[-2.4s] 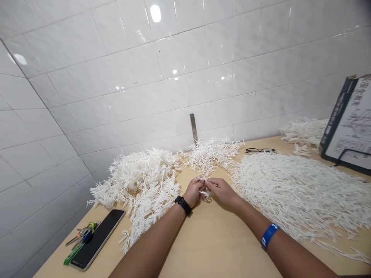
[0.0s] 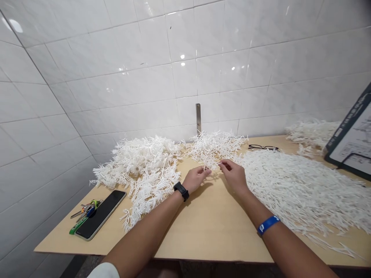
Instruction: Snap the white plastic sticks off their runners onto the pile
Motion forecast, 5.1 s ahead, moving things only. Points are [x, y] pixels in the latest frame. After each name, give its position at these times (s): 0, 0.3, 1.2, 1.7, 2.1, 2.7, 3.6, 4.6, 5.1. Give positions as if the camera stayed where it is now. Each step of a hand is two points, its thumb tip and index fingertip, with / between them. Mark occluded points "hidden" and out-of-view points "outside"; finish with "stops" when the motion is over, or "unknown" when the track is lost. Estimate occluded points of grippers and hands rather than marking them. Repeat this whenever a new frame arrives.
white plastic branched runner with sticks: [209, 167] [208, 170] [204, 182] [210, 179] [212, 181] [212, 185] stops
left hand: [209, 172]/[208, 174] [206, 170]/[209, 175] [201, 164]/[210, 164] [215, 177]/[213, 185] [219, 183]/[220, 184] [219, 185]/[214, 191] [217, 182]/[213, 190] stops
right hand: [220, 164]/[219, 165] [221, 163]/[221, 159] [208, 173]/[210, 176] [222, 162]/[222, 172] [251, 166]/[242, 160] [242, 152]/[238, 158] [233, 160]/[231, 169] [221, 194]/[230, 210] [250, 180]/[242, 175]

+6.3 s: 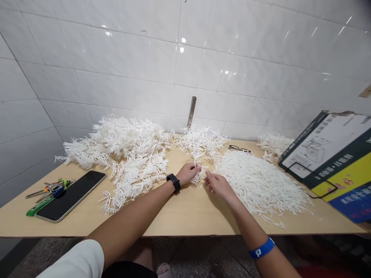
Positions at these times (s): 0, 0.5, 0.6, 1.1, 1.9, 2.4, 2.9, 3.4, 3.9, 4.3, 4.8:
white plastic branched runner with sticks: [198, 173] [197, 170] [191, 160] [194, 170] [193, 169] [191, 162] [194, 172] [194, 167] [189, 161] [195, 169] [199, 168]
left hand: [202, 167]/[199, 173] [198, 164]/[195, 169] [195, 160]/[192, 166] [198, 163]/[195, 171] [196, 161]/[194, 169] [194, 160]/[191, 167] [201, 168]/[198, 174] [197, 162]/[196, 168] [190, 157]/[190, 163] [197, 159]/[200, 163] [201, 162]/[205, 161]
right hand: [207, 170]/[206, 182] [193, 179]/[198, 193] [192, 186]/[197, 201] [200, 171]/[202, 183] [214, 171]/[214, 174] [191, 189]/[189, 200] [198, 171]/[200, 183] [218, 181]/[216, 179] [188, 189]/[190, 202] [224, 186]/[221, 182] [198, 169]/[198, 176]

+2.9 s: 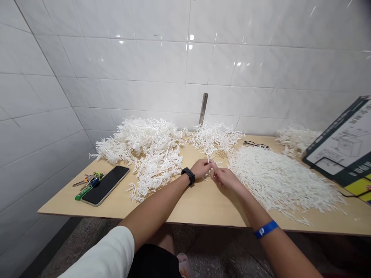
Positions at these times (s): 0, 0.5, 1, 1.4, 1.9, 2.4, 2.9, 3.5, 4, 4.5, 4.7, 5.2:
white plastic branched runner with sticks: [209, 167] [209, 162] [204, 157] [210, 165] [214, 163] [213, 164] [206, 159] [207, 160] [209, 160] [203, 155] stops
left hand: [216, 163]/[213, 169] [211, 158]/[210, 164] [204, 153]/[204, 159] [212, 155]/[215, 158] [215, 157]/[220, 156] [219, 161]/[224, 175] [218, 161]/[223, 162] [220, 166]/[228, 168] [218, 159]/[221, 170] [203, 148]/[206, 158] [203, 147]/[207, 156] [207, 154]/[208, 159]
right hand: [213, 165]/[216, 178] [233, 176]/[232, 174] [204, 182]/[207, 195] [240, 181]/[237, 178] [213, 164]/[213, 171] [212, 170]/[214, 178] [211, 168]/[209, 174] [214, 166]/[215, 179] [211, 168]/[215, 179] [205, 172]/[209, 183] [209, 170]/[209, 178] [209, 170]/[208, 175]

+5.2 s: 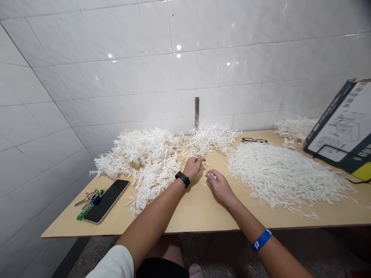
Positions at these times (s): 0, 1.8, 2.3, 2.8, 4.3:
left hand: [203, 157]/[205, 162] [215, 174]/[215, 172] [203, 170]/[202, 174] [192, 157]/[195, 158] [216, 176]/[210, 177]
right hand: [206, 174]/[207, 178] [214, 170]/[213, 174] unknown

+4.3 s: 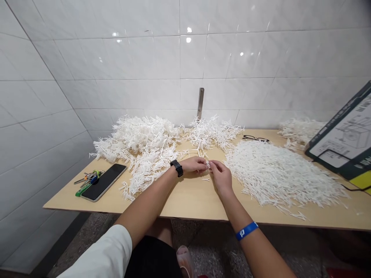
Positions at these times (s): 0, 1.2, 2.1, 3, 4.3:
left hand: [210, 169]/[205, 170] [210, 161]/[206, 169] [207, 156]/[206, 161] [195, 148]/[197, 150] [235, 202]/[236, 193]

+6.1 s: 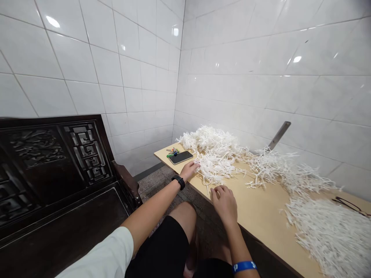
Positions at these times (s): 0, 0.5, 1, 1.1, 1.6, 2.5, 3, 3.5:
bushy white plastic runner full of sticks: [211, 173] [212, 180] [229, 203] [234, 202] [250, 165] [230, 174] [219, 211] outside
left hand: [198, 164]/[200, 165] [208, 172]/[210, 171] [204, 170]/[206, 168] [204, 169]/[206, 168] [197, 160]/[198, 161] [216, 169]/[213, 169] [217, 216]/[215, 183] [202, 272]/[212, 273]
right hand: [213, 190]/[213, 193] [215, 191]/[215, 194] [243, 213]/[241, 216] [250, 210]/[247, 214] [266, 163]/[269, 171] [253, 172]/[261, 182] [227, 185]/[237, 206] [226, 220]/[225, 240]

